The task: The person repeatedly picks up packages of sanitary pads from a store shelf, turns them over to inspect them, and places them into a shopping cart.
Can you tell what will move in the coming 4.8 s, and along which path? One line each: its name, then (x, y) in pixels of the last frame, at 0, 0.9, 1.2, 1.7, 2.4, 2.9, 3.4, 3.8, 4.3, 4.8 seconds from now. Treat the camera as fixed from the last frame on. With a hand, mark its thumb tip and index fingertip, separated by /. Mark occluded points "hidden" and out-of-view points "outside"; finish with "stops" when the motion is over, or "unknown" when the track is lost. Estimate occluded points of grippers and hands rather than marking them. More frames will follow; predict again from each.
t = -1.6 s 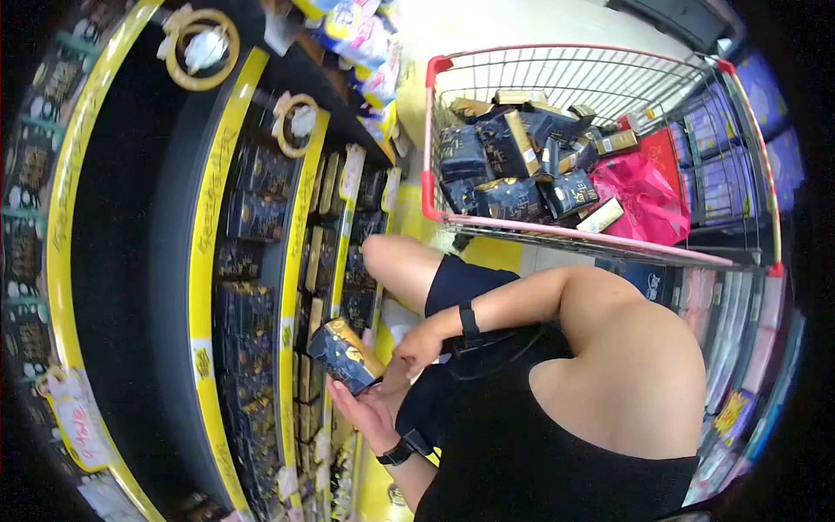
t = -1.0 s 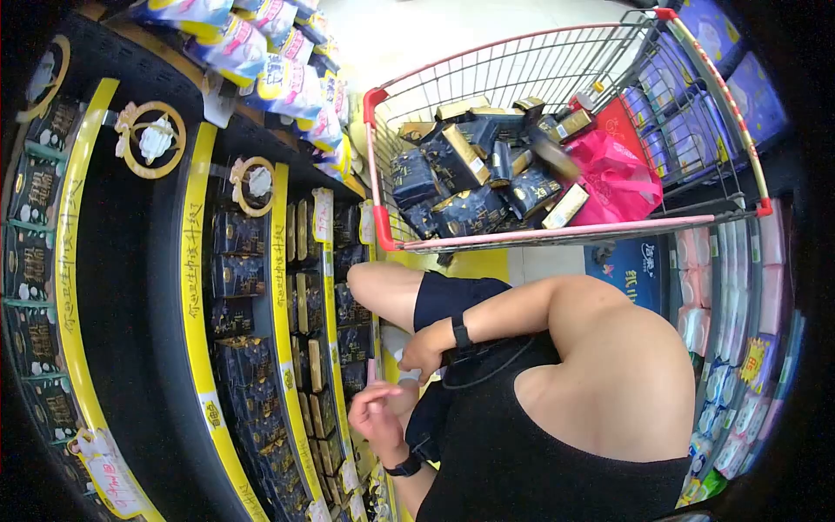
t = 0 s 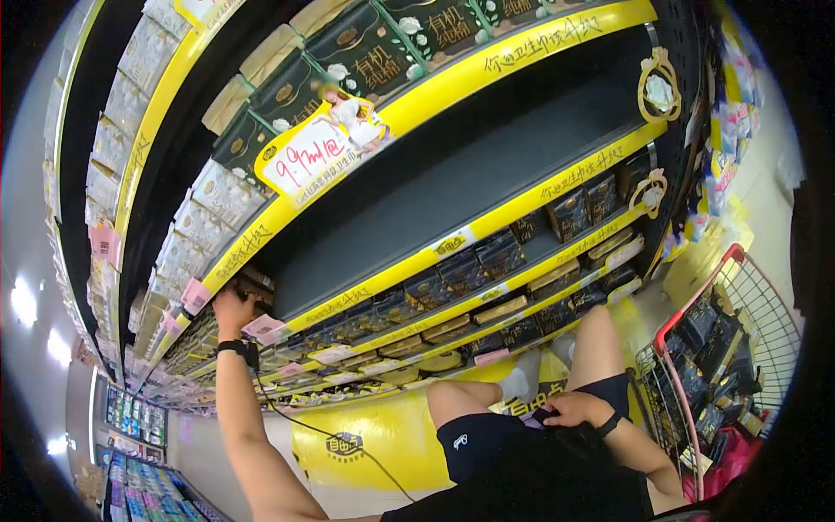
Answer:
navy and gold sanitary pad pack: hidden hidden hidden (282, 253) (469, 414) (517, 450) (499, 464) (505, 460) (484, 448) (511, 391)
left hand: (250, 296)/(234, 283) (254, 263)/(240, 254) (255, 261)/(241, 252) (275, 245)/(260, 232) (437, 410)/(446, 403) (498, 476)/(487, 438) (495, 488)/(475, 461) (500, 486)/(486, 458) (469, 448)/(452, 427) (520, 416)/(479, 373)
right hand: (543, 424)/(551, 411) (549, 361)/(544, 365) (545, 361)/(539, 366) (545, 361)/(541, 365) (530, 379)/(509, 394) (534, 459)/(526, 430) (517, 474)/(506, 454) (519, 472)/(511, 450) (510, 429)/(497, 426) (519, 382)/(515, 376)

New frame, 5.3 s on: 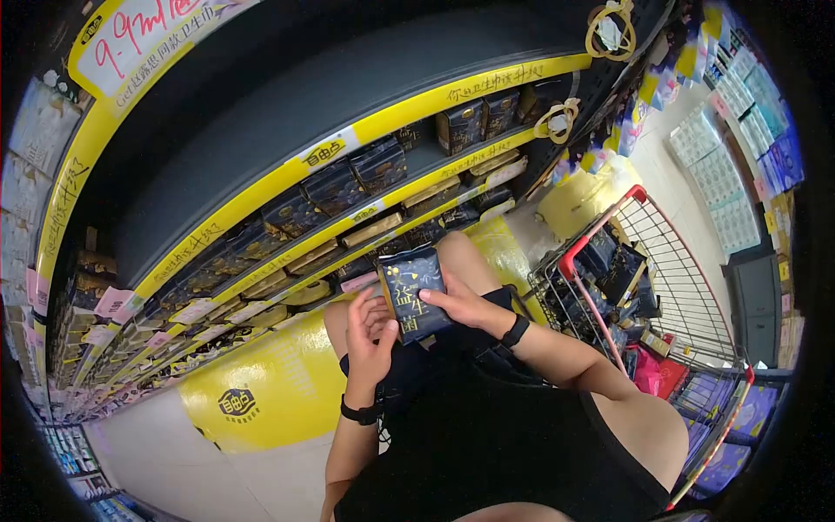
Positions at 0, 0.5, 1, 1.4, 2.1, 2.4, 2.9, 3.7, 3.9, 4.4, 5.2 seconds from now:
navy and gold sanitary pad pack: (416, 294) (402, 301) (403, 316) (404, 314) (389, 322) (387, 322) (396, 323) (390, 318) (393, 315) (396, 312) (401, 304)
left hand: (396, 319)/(374, 289) (412, 332)/(392, 299) (435, 360)/(368, 277) (438, 354)/(371, 276) (417, 366)/(356, 291) (416, 359)/(375, 302) (431, 348)/(388, 301) (427, 351)/(378, 300) (427, 349)/(380, 296) (427, 347)/(386, 289) (427, 337)/(385, 298)
right hand: (422, 286)/(410, 264) (410, 294)/(402, 264) (403, 316)/(392, 275) (399, 302)/(387, 275) (402, 303)/(385, 293) (400, 304)/(386, 298) (402, 298)/(381, 290) (392, 286)/(370, 285) (395, 282)/(376, 286) (398, 276)/(380, 287) (406, 288)/(386, 296)

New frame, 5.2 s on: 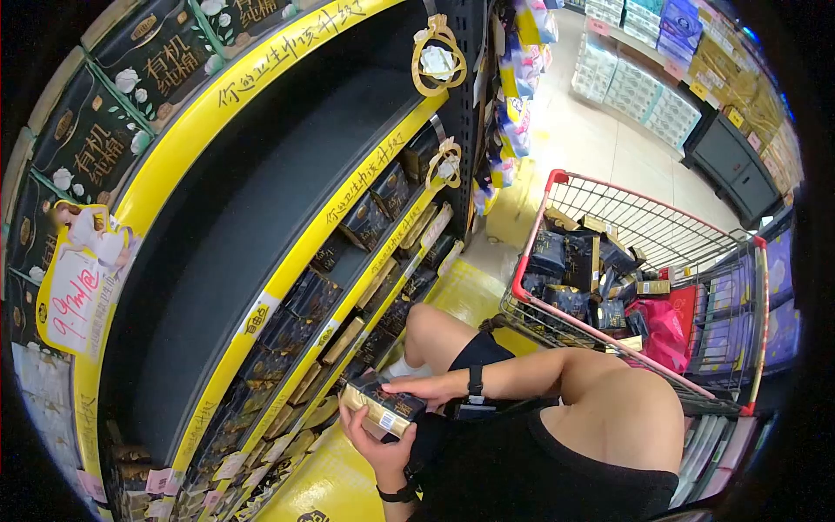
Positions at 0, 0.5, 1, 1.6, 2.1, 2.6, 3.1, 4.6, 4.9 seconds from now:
navy and gold sanitary pad pack: (382, 403) (388, 412) (423, 420) (415, 410) (400, 395) (408, 395) (406, 392) (406, 401) (399, 399)
left hand: (414, 422)/(363, 407) (421, 426)/(370, 406) (417, 440)/(402, 431) (427, 416)/(421, 405) (395, 407)/(390, 397) (414, 402)/(406, 396) (401, 408)/(387, 399) (419, 403)/(402, 397) (392, 411)/(392, 402)
right hand: (380, 388)/(372, 398) (404, 402)/(384, 387) (437, 407)/(423, 400) (421, 411)/(410, 392) (410, 379)/(404, 380) (407, 382)/(403, 383) (409, 371)/(403, 379) (410, 394)/(403, 385) (410, 380)/(403, 381)

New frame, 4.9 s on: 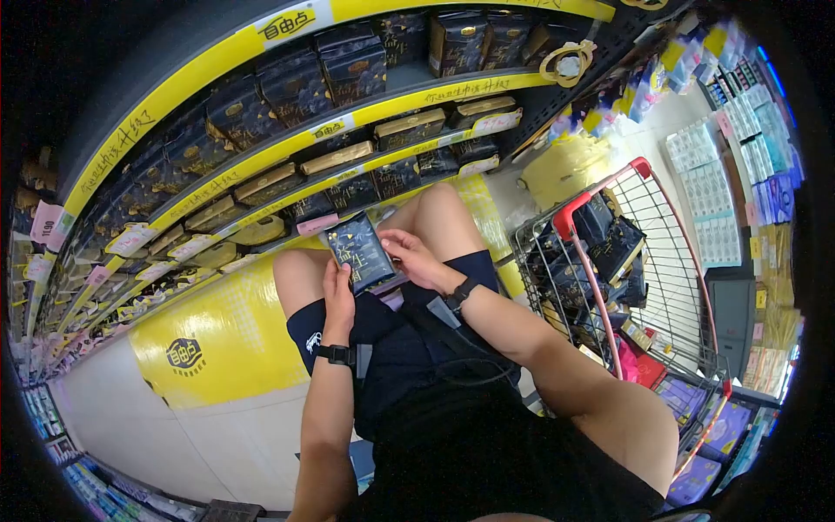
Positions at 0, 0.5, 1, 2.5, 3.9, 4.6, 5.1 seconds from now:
navy and gold sanitary pad pack: (360, 252) (410, 233) (680, 289) hidden hidden hidden hidden
navy and gold sanitary pad pack: hidden hidden hidden (30, 182) (48, 132) (291, 280) (378, 257)
left hand: (342, 262)/(347, 253) (355, 270)/(364, 268) (392, 279)/(393, 275) unknown
right hand: (384, 240)/(374, 238) (417, 252)/(403, 229) (577, 232)/(499, 233) (329, 229)/(349, 238) (329, 232)/(339, 237) (350, 287)/(317, 236) (384, 256)/(373, 263)

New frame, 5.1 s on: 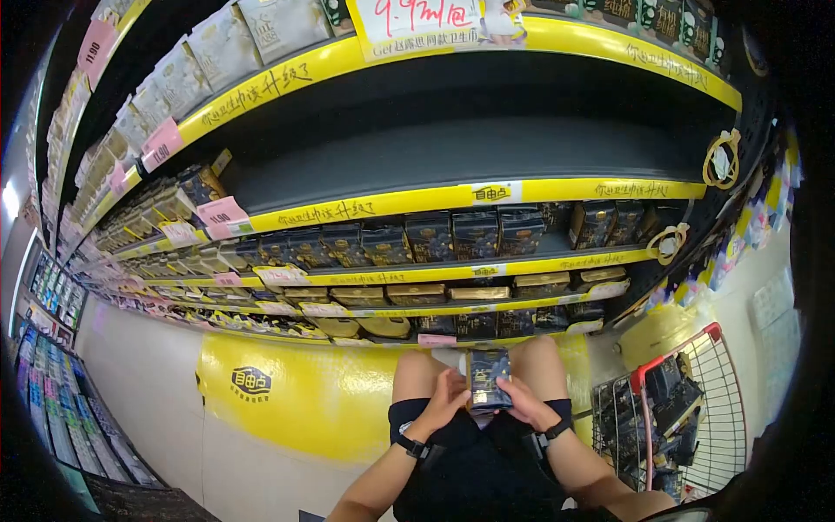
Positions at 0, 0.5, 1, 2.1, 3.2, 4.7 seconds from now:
navy and gold sanitary pad pack: (489, 378) (480, 383) (477, 380) (489, 373) (688, 469) hidden
navy and gold sanitary pad pack: (628, 223) (628, 223) (628, 223) (628, 223) (628, 223) (493, 440)
left hand: (470, 391)/(458, 373) (473, 392)/(468, 387) (475, 386)/(468, 372) (467, 382)/(472, 379) (479, 392)/(481, 392) (466, 435)/(484, 404)
right hand: (498, 378)/(486, 382) (477, 391)/(476, 368) (492, 364)/(480, 371) (488, 388)/(503, 368) (584, 323)/(606, 274) (500, 444)/(478, 420)

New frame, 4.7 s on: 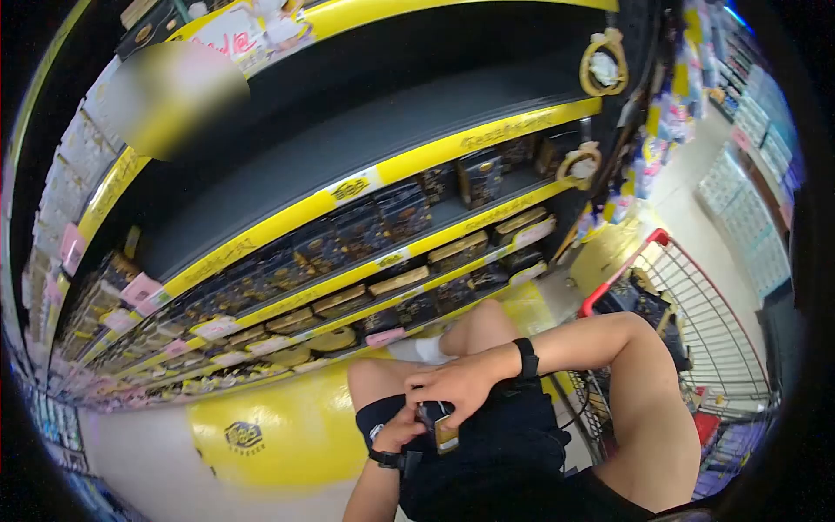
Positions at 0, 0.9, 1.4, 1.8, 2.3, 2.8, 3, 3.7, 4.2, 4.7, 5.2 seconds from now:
navy and gold sanitary pad pack: (440, 425) (414, 384) (421, 374) (409, 377) (412, 377) (422, 374) (420, 374) (411, 356) (433, 350) (427, 353) (416, 374)
left hand: (420, 425)/(432, 388) (392, 399)/(418, 368) (397, 399)/(414, 366) (384, 399)/(402, 372) (419, 383)/(393, 362) (465, 396)/(386, 357) (464, 395)/(388, 354) (434, 384)/(366, 367) (436, 389)/(410, 363) (438, 401)/(363, 359) (434, 408)/(362, 363)
right hand: (451, 426)/(418, 410) (428, 368)/(402, 347) (421, 361)/(400, 336) (421, 362)/(396, 344) (424, 369)/(399, 344) (419, 362)/(397, 344) (418, 360)/(395, 339) (416, 349)/(400, 323) (430, 347)/(415, 313) (440, 342)/(411, 341) (422, 359)/(407, 355)

